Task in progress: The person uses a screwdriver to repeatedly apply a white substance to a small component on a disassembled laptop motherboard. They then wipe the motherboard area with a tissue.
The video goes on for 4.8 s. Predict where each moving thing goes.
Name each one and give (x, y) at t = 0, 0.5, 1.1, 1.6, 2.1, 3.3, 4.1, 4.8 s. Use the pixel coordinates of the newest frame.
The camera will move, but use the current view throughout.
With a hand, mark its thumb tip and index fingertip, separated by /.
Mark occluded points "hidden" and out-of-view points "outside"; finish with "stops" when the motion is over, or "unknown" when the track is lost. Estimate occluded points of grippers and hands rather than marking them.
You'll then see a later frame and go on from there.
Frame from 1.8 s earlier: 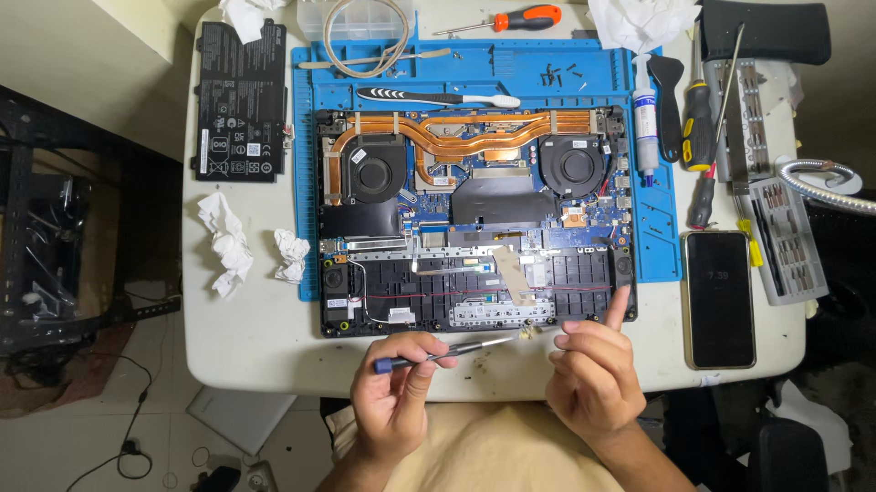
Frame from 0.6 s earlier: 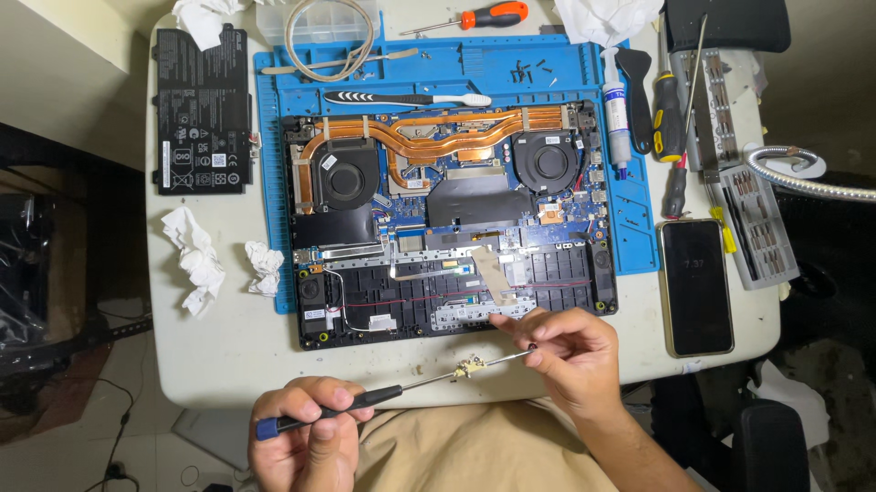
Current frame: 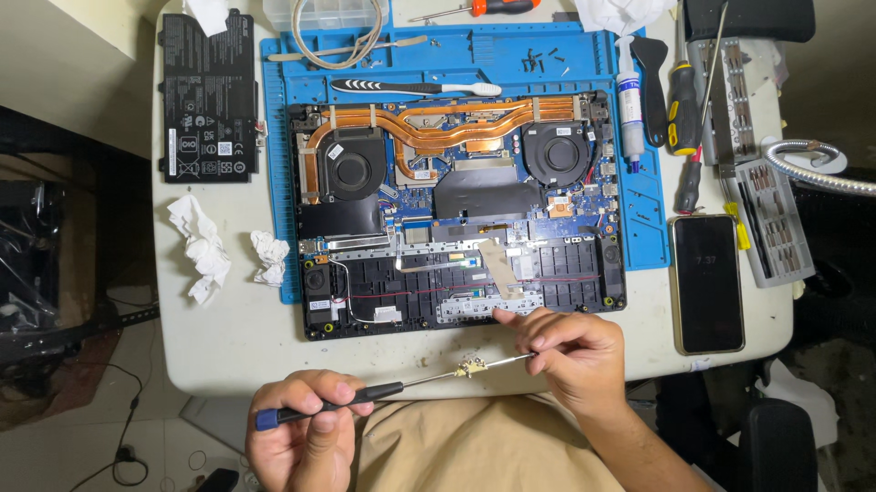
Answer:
black precision screwdriver with blue cap: (361, 395) (359, 397) (312, 346) (310, 109) (337, 109) (316, 111) (242, 130) (242, 128)
left hand: (326, 415)/(312, 403) (328, 412)/(318, 405) (271, 367)/(264, 351) (289, 90)/(301, 93) (323, 87)/(327, 85) (297, 98)/(305, 98) (215, 121)/(233, 117) (213, 114)/(222, 107)
right hand: (532, 365)/(539, 349) (523, 353)/(523, 349) (502, 330)/(522, 285) (566, 330)/(583, 323) (607, 345)/(617, 346) (633, 328)/(638, 330) (423, 159)/(416, 162) (414, 155)/(407, 150)

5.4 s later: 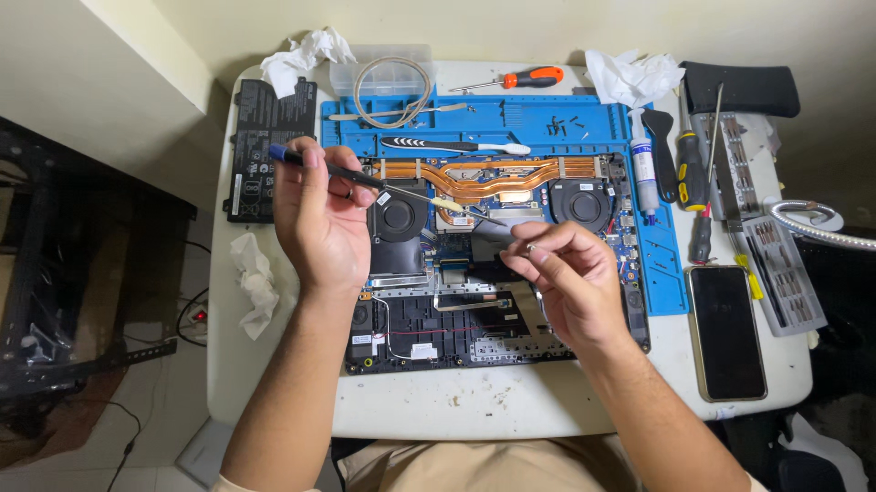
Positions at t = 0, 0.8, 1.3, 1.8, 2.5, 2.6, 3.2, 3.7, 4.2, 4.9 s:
black precision screwdriver with blue cap: (353, 176) (368, 183) (395, 225) (391, 223) (361, 194) (358, 189) (388, 170) (423, 144) (436, 145) (439, 133)
thin metal pick tool: (498, 224) (502, 240) (524, 284) (526, 277) hidden hidden hidden hidden hidden hidden
left hand: (309, 152)/(315, 154) (323, 160)/(332, 160) (354, 210)/(359, 203) (366, 219)/(367, 211) (342, 189)/(342, 181) (340, 182)/(337, 175) (380, 158)/(383, 157) (431, 132)/(432, 135) (457, 132)/(456, 133) (452, 136)/(454, 128)
right hand: (534, 253)/(534, 251) (536, 281)/(562, 277) (535, 285)/(573, 289) (529, 279)/(566, 287) (504, 259)/(535, 235) (486, 265)/(506, 212) (450, 263)/(463, 205) (452, 208)/(455, 191) stops

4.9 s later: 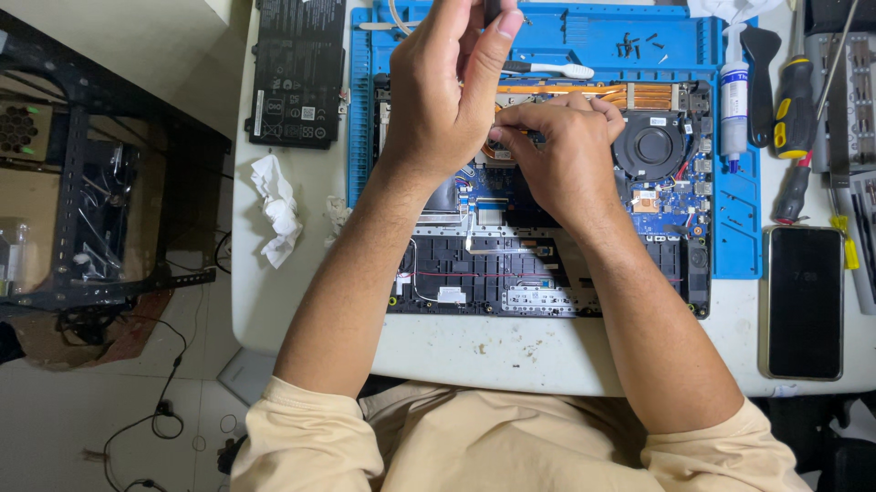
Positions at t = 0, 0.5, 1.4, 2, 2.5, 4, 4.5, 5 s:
black precision screwdriver with blue cap: (491, 19) (493, 20) (527, 69) (529, 60) (537, 60) (527, 62) (540, 59) (533, 56)
left hand: (508, 22)/(511, 14) (512, 23)/(514, 15) (519, 57)/(548, 33) (530, 87)/(536, 32) (521, 81)/(538, 41) (538, 84)/(531, 55) (520, 76)/(539, 71) (527, 66)/(525, 79)
right hand: (491, 131)/(495, 122) (494, 134)/(497, 124) (519, 41)/(548, 19) (492, 66)/outside (495, 61)/outside (501, 64)/outside (508, 55)/outside (526, 47)/outside

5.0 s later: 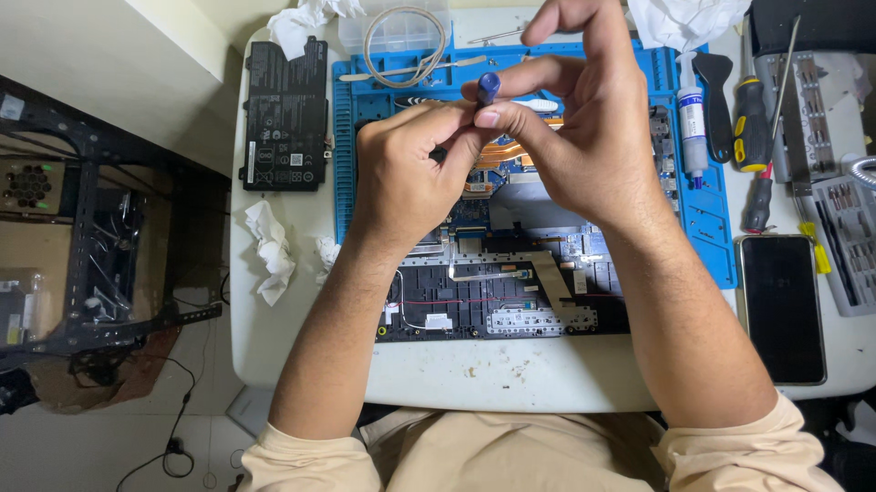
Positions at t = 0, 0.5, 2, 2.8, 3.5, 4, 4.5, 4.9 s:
black precision screwdriver with blue cap: (482, 112) (488, 110) (451, 149) (432, 146) (442, 189) (448, 179) (396, 138) (461, 87)
thin metal pick tool: hidden hidden (581, 214) (572, 198) (594, 225) (590, 216) (552, 178) (515, 166)
left hand: (480, 119)/(480, 129) (491, 119)/(487, 121) (451, 137)/(458, 132) (408, 132)/(420, 128) (432, 187)/(438, 182) (438, 181)/(451, 180) (386, 140)/(398, 127) (478, 89)/(477, 70)
right hand: (472, 106)/(536, 37) (473, 106)/(565, 75) (567, 206)/(565, 206) (628, 204)/(643, 199) (622, 228)/(625, 227) (611, 216)/(607, 213) (588, 199)/(602, 171) (512, 176)/(514, 133)

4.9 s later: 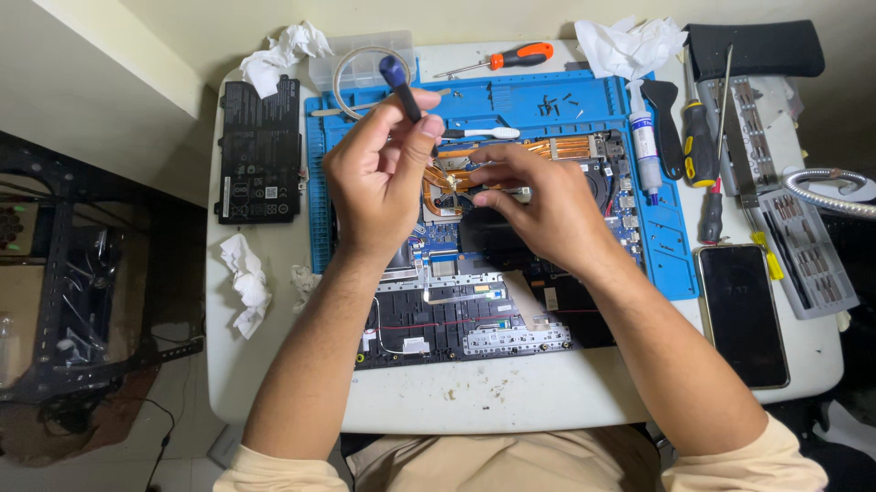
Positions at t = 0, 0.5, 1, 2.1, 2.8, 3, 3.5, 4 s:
black precision screwdriver with blue cap: (418, 120) (452, 113) (458, 115) (504, 134) (490, 134) (492, 138) (499, 141) (498, 144)
left hand: (432, 122)/(432, 105) (465, 116)/(466, 98) (472, 118)/(470, 102) (501, 160)/(477, 124) (485, 155)/(505, 140) (507, 165)/(508, 118) (503, 155)/(492, 148) (482, 161)/(503, 143)
right hand: (476, 199)/(475, 159) (468, 192)/(489, 165) (470, 191)/(494, 169) (488, 139)/(563, 63) (477, 152)/(515, 47) (464, 146)/(538, 73) (458, 158)/(548, 82) (463, 162)/(533, 61)

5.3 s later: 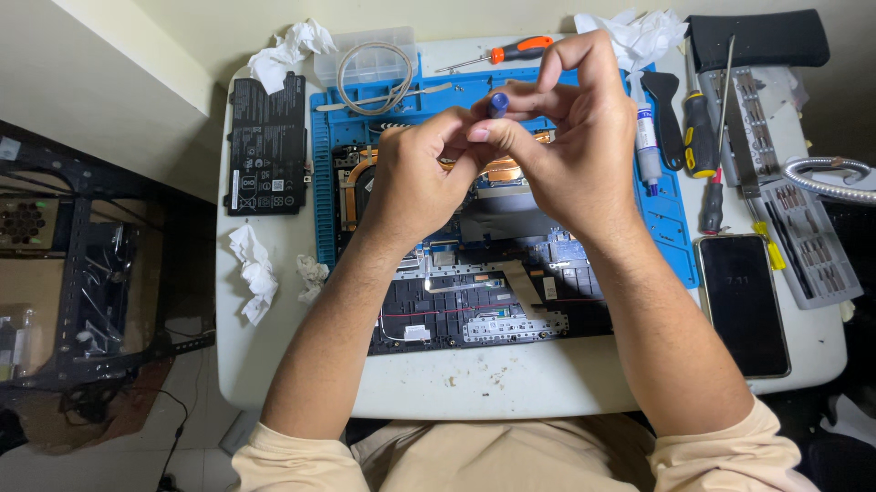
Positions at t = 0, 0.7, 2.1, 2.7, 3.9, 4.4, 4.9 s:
black precision screwdriver with blue cap: (493, 123) (415, 189) (407, 204) (403, 206) (421, 191) (343, 115) (415, 40)
left hand: (493, 140)/(489, 134) (416, 177)/(398, 175) (398, 195)/(383, 191) (394, 199)/(379, 193) (417, 183)/(402, 172) (341, 99)/(328, 100) (423, 26)/(411, 27)
right hand: (468, 120)/(548, 93) (526, 237)/(535, 230) (571, 231)/(583, 231) (572, 228)/(582, 226) (541, 235)/(548, 237) (581, 298)/(603, 275) (602, 340)/(649, 312)

